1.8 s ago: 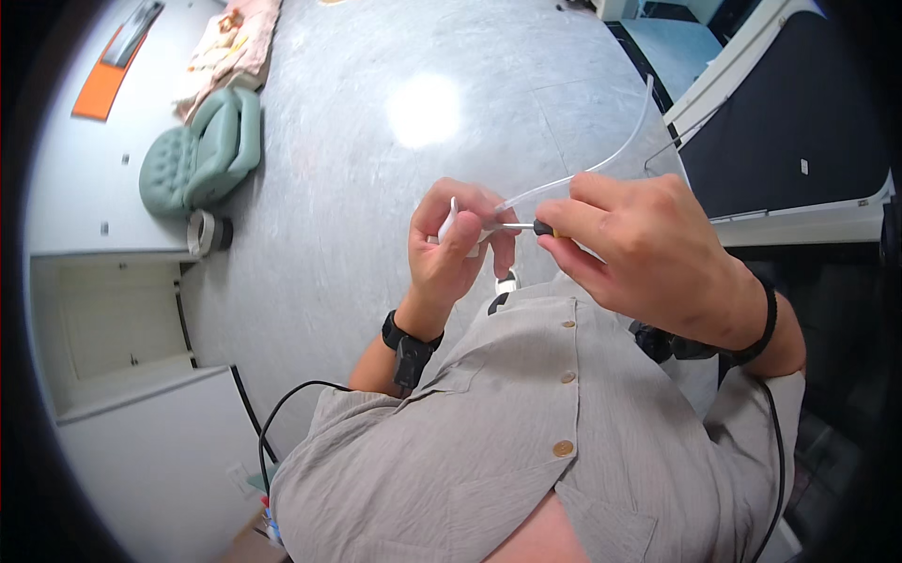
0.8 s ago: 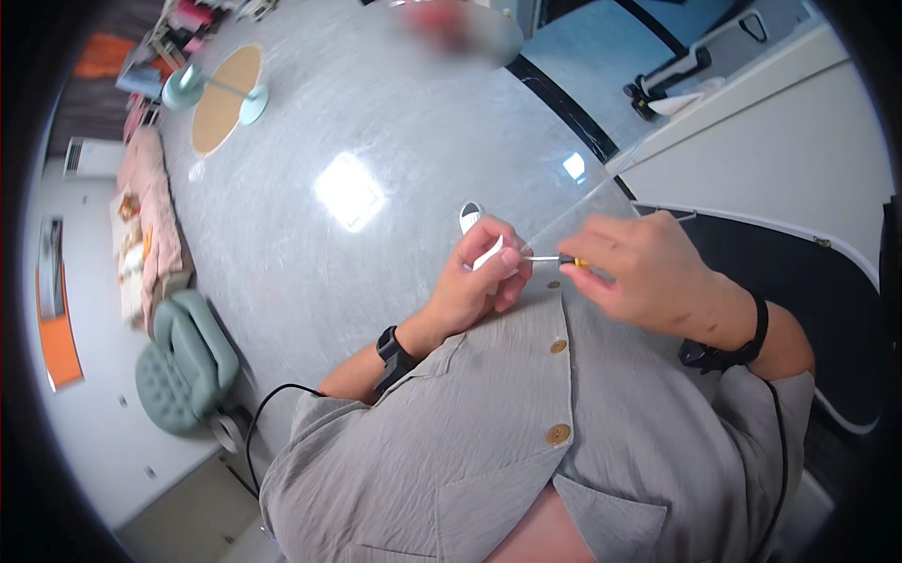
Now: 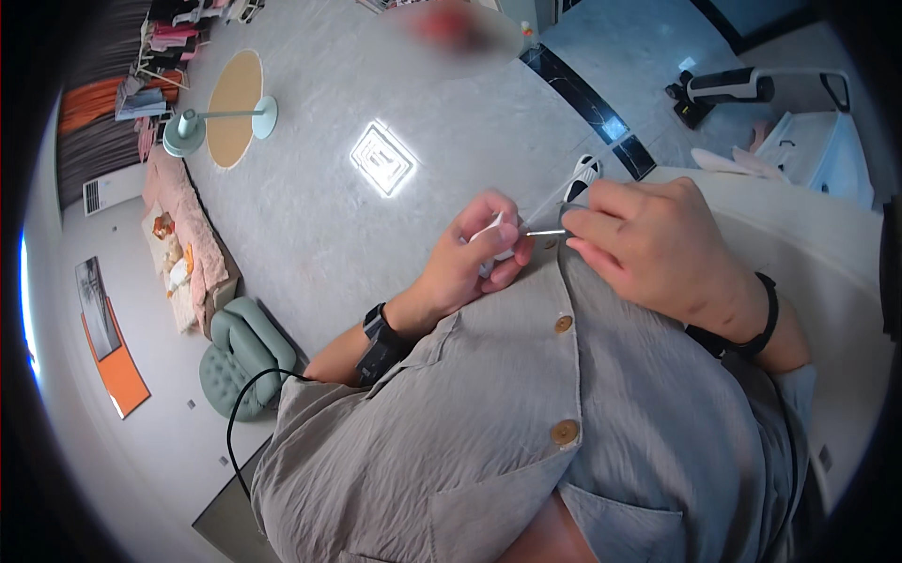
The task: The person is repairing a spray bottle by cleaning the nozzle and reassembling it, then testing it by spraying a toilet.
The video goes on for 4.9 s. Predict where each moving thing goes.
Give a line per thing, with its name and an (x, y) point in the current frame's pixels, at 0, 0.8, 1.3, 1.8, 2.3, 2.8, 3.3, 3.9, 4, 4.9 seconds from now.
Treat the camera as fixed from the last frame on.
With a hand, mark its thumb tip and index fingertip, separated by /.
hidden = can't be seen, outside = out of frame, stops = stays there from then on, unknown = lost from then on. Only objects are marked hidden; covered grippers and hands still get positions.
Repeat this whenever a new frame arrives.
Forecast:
white trigger spray head with dip tube: (495, 242) (524, 89) (527, 82) (524, 79) (525, 79) (528, 74) (512, 33) outside outside outside
yellow and black screwdriver: (567, 232) (594, 114) (596, 102) (592, 99) (589, 99) (590, 96) (618, 85) outside outside outside
left hand: (509, 225)/(507, 227) (548, 103)/(543, 98) (549, 94)/(544, 90) (546, 92)/(543, 88) (546, 93)/(541, 87) (547, 89)/(542, 84) (533, 34)/(544, 42) outside outside outside
right hand: (585, 245)/(592, 238) (606, 136)/(612, 122) (608, 120)/(618, 114) (606, 116)/(615, 111) (603, 119)/(611, 111) (601, 114)/(613, 110) (617, 100)/(627, 79) (615, 0)/outside (594, 2)/outside outside

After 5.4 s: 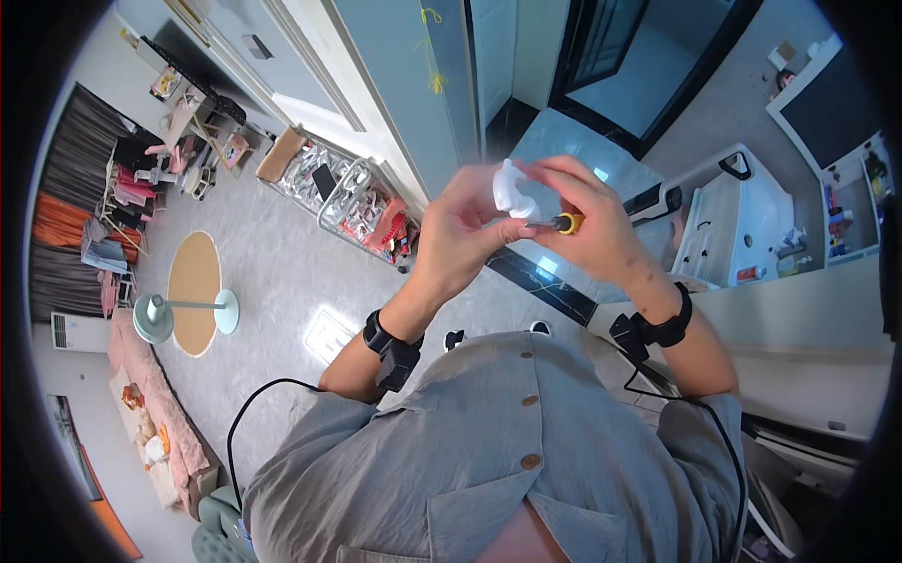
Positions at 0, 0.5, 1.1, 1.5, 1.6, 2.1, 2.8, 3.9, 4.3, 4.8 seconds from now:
white trigger spray head with dip tube: (513, 194) (556, 171) (659, 79) (677, 55) (688, 51) (710, 52) (765, 89) (813, 138) (808, 138) (813, 116)
yellow and black screwdriver: (560, 224) (597, 197) (740, 157) (771, 212) (777, 222) (829, 299) stops
white bottle with orange label: (751, 273) (751, 273) (751, 273) (751, 273) (751, 273) (751, 273) (751, 273) (791, 208) (801, 172) (808, 139)
left hand: (527, 226)/(515, 170) (567, 194)/(564, 144) (671, 95)/(664, 70) (684, 61)/(681, 55) (694, 56)/(693, 53) (715, 58)/(713, 52) (768, 97)/(767, 90) (814, 149)/(818, 144) (809, 147)/(814, 144) (811, 122)/(813, 121)
right hand: (527, 236)/(529, 172) (563, 200)/(573, 150) (714, 149)/(723, 139) (774, 214)/(765, 211) (780, 226)/(774, 224) (822, 303)/(823, 310) (820, 308)/(824, 308) (783, 204)/(793, 216) (791, 171)/(805, 178) (797, 138)/(813, 145)

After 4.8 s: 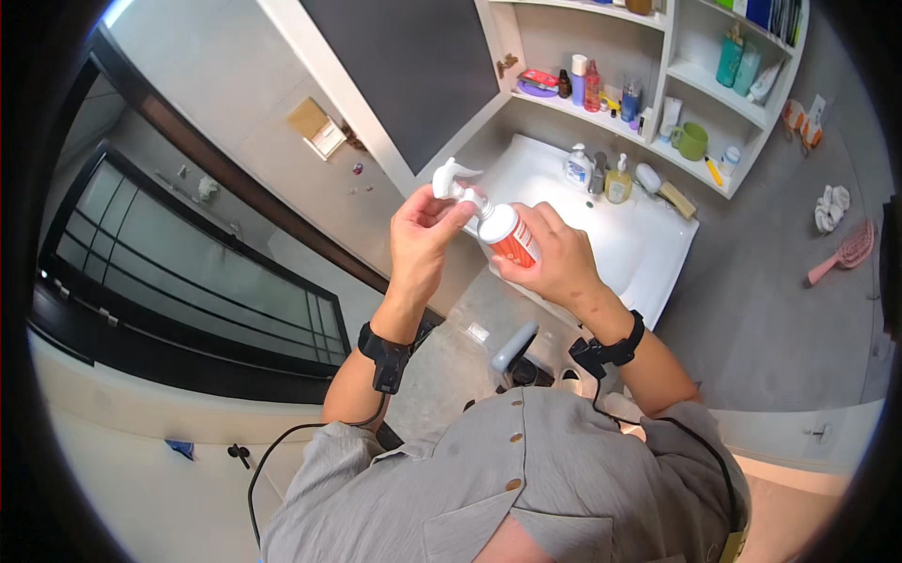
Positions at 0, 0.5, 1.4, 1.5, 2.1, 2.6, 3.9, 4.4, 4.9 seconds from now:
white trigger spray head with dip tube: (450, 182) (410, 179) (362, 183) (359, 186) (306, 233) (290, 327) (213, 360) (183, 318) (205, 231)
white bottle with orange label: (510, 236) (482, 234) (435, 235) (432, 238) (371, 330) (372, 404) (238, 364) (215, 315) (209, 232)
left hand: (469, 204)/(462, 180) (428, 199)/(426, 177) (380, 200)/(382, 196) (374, 204)/(376, 198) (301, 266)/(331, 236) (291, 374)/(314, 328) (209, 346)/(221, 338) (183, 295)/(198, 303) (209, 239)/(203, 241)
right hand: (501, 260)/(515, 207) (479, 248)/(491, 194) (439, 247)/(447, 191) (436, 249)/(444, 192) (381, 288)/(368, 281) (377, 365)/(355, 350) (247, 375)/(243, 355) (216, 319)/(216, 327) (213, 244)/(207, 223)

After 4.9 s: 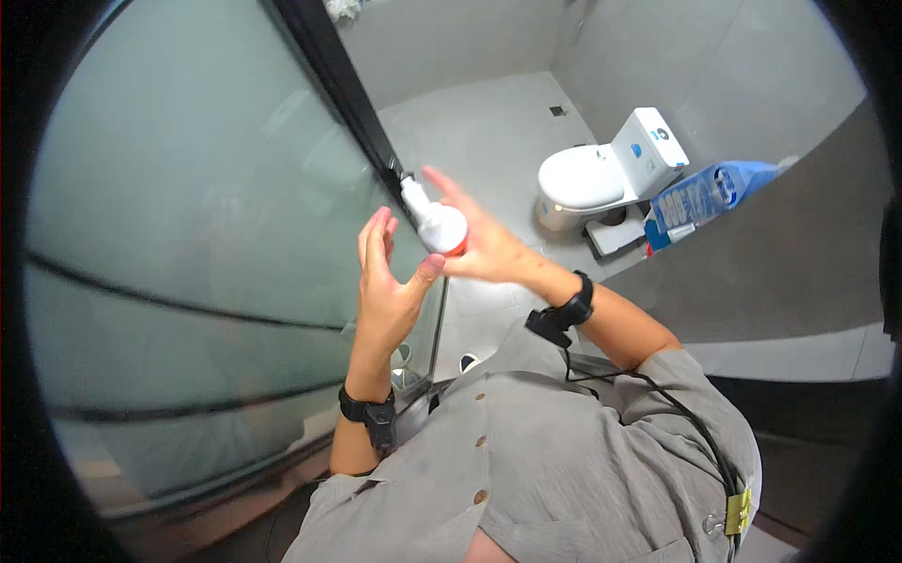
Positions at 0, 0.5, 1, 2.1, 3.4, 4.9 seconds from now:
white trigger spray head with dip tube: (414, 194) (575, 50) (579, 21) (576, 19) (609, 73) (431, 127)
white bottle with orange label: (445, 231) (566, 84) (574, 43) (575, 41) (603, 95) hidden
left hand: (438, 257)/(390, 211) (438, 198)/(431, 191) (454, 138)/(447, 138) (458, 131)/(452, 133) (459, 131)/(455, 133) (409, 211)/(395, 203)
right hand: (435, 262)/(433, 171) (559, 60)/(569, 49) (569, 22)/(576, 23) (568, 19)/(571, 20) (598, 70)/(602, 74) (424, 132)/(427, 131)

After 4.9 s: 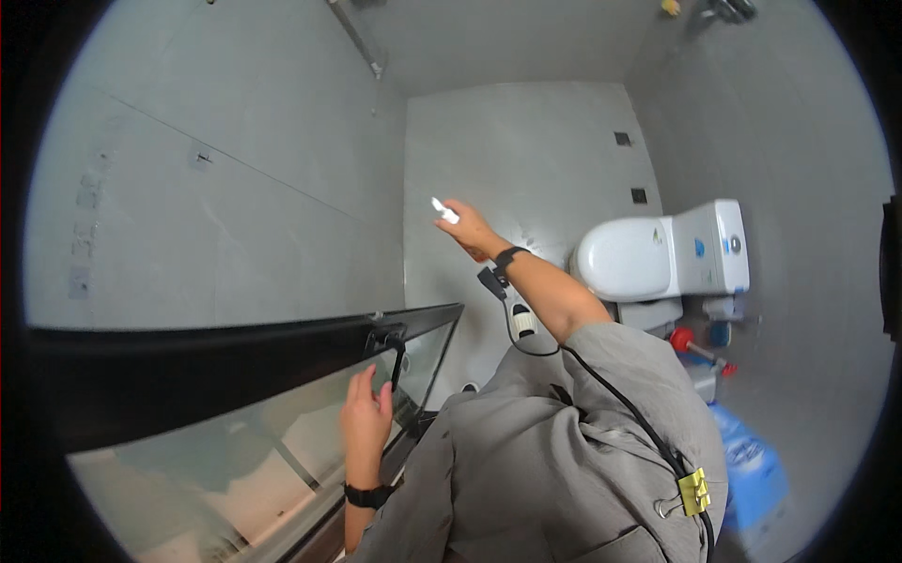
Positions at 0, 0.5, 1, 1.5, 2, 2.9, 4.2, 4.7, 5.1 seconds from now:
white trigger spray head with dip tube: (445, 211) (547, 366) (603, 404) (623, 392) (558, 335) (593, 515) outside hidden hidden
white bottle with orange label: hidden (533, 405) (571, 431) (589, 420) (568, 383) (550, 530) outside hidden hidden
black-framed frosted glass door: (254, 443) (255, 420) (300, 450) (339, 487) (347, 535) (334, 544) outside outside outside
left hand: (389, 389)/(375, 373) (411, 372)/(392, 353) (421, 379)/(406, 364) (448, 405)/(444, 387) (483, 431)/(479, 420) (522, 461)/(525, 446) (521, 509)/(526, 502) outside/(553, 550) outside/(599, 553)
right hand: (435, 222)/(440, 213) (533, 365)/(548, 354) (597, 395)/(603, 397) (619, 383)/(625, 386) (547, 353)/(540, 328) (583, 503)/(595, 491) outside unknown

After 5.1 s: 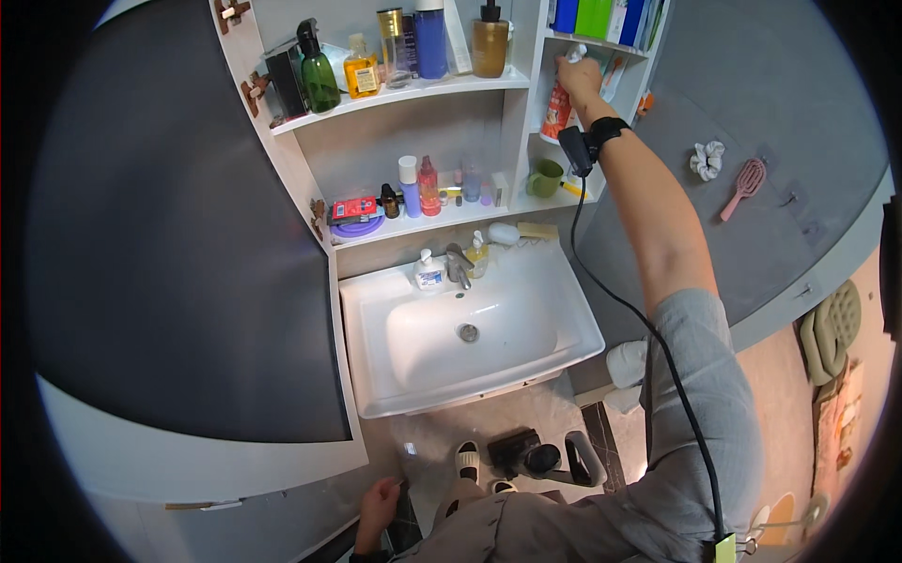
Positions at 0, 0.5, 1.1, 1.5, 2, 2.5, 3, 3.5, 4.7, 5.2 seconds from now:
white trigger spray head with dip tube: (575, 55) (567, 92) (459, 154) (388, 162) (320, 154) (306, 163) stops
white bottle with orange label: (558, 110) (551, 158) (456, 207) (392, 212) (334, 195) stops
left hand: (397, 488)/(391, 481) (415, 483)/(410, 475) (438, 471)/(435, 462) (437, 469)/(435, 461) (436, 473)/(433, 465) (437, 462)/(434, 454) (434, 376)/(439, 374) (474, 301)/(480, 302) (458, 287)/(463, 294) (464, 259)/(466, 264)
right hand: (557, 55)/(575, 66) (545, 95)/(553, 106) (440, 154)/(458, 152) (370, 166)/(389, 154) (308, 161)/(332, 146) (348, 221)/(355, 202) (477, 247)/(474, 250) (478, 301)/(472, 302) (474, 299)/(465, 304) (471, 310)/(464, 310)

